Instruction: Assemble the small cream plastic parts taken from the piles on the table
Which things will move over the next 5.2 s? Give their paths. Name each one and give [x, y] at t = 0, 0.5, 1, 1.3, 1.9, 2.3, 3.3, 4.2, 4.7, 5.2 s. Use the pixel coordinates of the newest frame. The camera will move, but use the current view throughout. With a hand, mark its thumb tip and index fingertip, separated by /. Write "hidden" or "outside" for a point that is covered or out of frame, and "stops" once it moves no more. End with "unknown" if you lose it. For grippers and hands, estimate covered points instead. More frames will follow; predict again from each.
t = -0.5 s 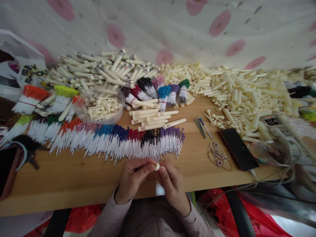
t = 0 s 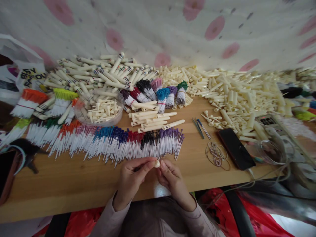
cream plastic tapered pen part: [157, 163] [158, 175] [155, 177] [154, 172] hidden hidden hidden hidden hidden hidden
cream plastic tapered pen part: hidden hidden hidden hidden hidden hidden hidden [165, 161] [165, 166] [158, 169]
left hand: [153, 162]/[156, 158] [158, 179]/[161, 181] [155, 180]/[153, 181] [153, 175]/[153, 173] [105, 99]/[94, 91] [139, 137]/[130, 160] unknown
right hand: [161, 162]/[160, 176] [161, 179]/[163, 183] [158, 177]/[160, 188] [158, 170]/[160, 181] [161, 169]/[165, 177] [173, 163]/[173, 164] [249, 104]/[245, 105] [175, 161]/[175, 163] [174, 162]/[170, 179] [159, 170]/[159, 174]

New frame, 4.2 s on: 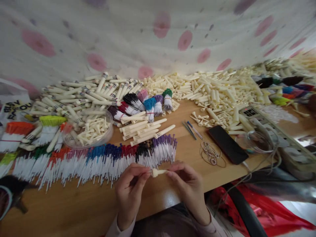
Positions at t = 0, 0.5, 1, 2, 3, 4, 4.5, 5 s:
cream plastic tapered pen part: [157, 172] [158, 177] [152, 182] [148, 186] [154, 185] [154, 179] [152, 182] [151, 182]
left hand: [147, 171]/[150, 173] [150, 175]/[153, 178] [146, 178]/[149, 180] [151, 191]/[153, 187] [154, 189]/[152, 189] [137, 174]/[141, 188] [144, 177]/[148, 192] [146, 179]/[147, 194]
right hand: [166, 171]/[168, 173] [167, 171]/[166, 190] [153, 183]/[154, 186] [156, 185]/[156, 185] [158, 187]/[159, 192] [164, 178]/[158, 184] [159, 180]/[160, 197] [158, 175]/[160, 191]

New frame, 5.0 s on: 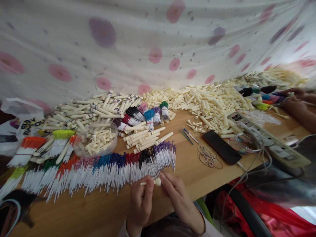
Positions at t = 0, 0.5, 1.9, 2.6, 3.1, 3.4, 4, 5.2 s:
cream plastic tapered pen part: [156, 182] [155, 182] [158, 183] [158, 185] [159, 182] [144, 173] hidden hidden
left hand: [151, 180]/[152, 195] [149, 178]/[151, 192] [154, 175]/[153, 196] [156, 180]/[160, 199] [158, 179]/[165, 190] [141, 167]/[146, 183] [126, 163]/[123, 155] [149, 166]/[151, 167]
right hand: [161, 174]/[164, 191] [165, 179]/[162, 193] [161, 185]/[162, 195] [165, 177]/[161, 196] [165, 174]/[162, 193] [165, 167]/[161, 187] [185, 151]/[185, 158] [198, 106]/[200, 105]

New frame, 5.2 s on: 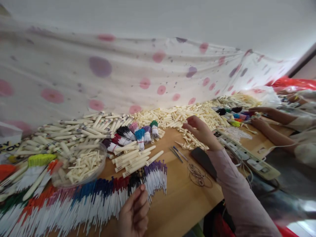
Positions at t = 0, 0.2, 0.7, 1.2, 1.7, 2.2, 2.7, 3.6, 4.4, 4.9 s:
cream plastic tapered pen part: hidden [177, 157] [150, 199] [151, 199] [150, 199] [148, 201] [148, 203] [146, 202] [149, 209] [149, 203]
left hand: [138, 190]/[140, 192] [140, 190]/[141, 191] [137, 189]/[142, 193] [143, 197]/[147, 198] [142, 195]/[147, 196] [141, 196]/[146, 197] [141, 197]/[146, 197] [143, 198]/[146, 198] [145, 205]/[148, 203] [153, 203]/[155, 197]
right hand: [182, 125]/[183, 125] [178, 160]/[176, 157] [148, 204]/[148, 199] [149, 204]/[148, 199] [150, 202]/[150, 200] [151, 202]/[151, 205] [152, 201]/[152, 220] [149, 201]/[149, 216] [151, 208]/[154, 227] [152, 206]/[146, 213]

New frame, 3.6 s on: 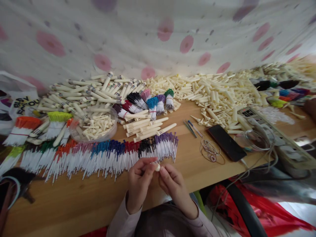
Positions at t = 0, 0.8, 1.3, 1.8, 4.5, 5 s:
cream plastic tapered pen part: [157, 167] [160, 173] [160, 168] [167, 183] hidden hidden
left hand: [154, 164]/[156, 164] [156, 170]/[159, 169] [164, 170]/[165, 164] [168, 186]/[170, 187] unknown
right hand: [160, 168]/[158, 178] [161, 174]/[163, 187] [163, 172]/[156, 176] [170, 183]/[173, 193] [110, 113]/[119, 124] [217, 118]/[219, 130]

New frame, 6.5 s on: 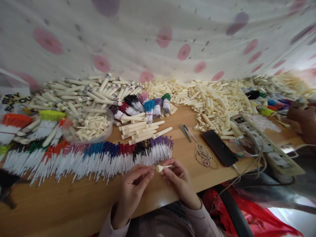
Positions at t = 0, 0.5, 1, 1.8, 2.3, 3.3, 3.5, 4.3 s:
cream plastic tapered pen part: [161, 168] [158, 173] [155, 175] [152, 175] [150, 176] [146, 180] [148, 180] [153, 180]
left hand: [152, 172]/[155, 169] [149, 173]/[155, 167] [148, 171]/[150, 173] [145, 169]/[147, 171] [143, 170]/[142, 178] [139, 172]/[139, 180] [142, 174]/[140, 183] [144, 175]/[145, 182]
right hand: [165, 168]/[163, 168] [161, 172]/[161, 172] [159, 175]/[160, 181] [157, 178]/[154, 183] [155, 177]/[152, 181] [151, 183]/[149, 184] [154, 184]/[151, 183] [158, 182]/[155, 186]

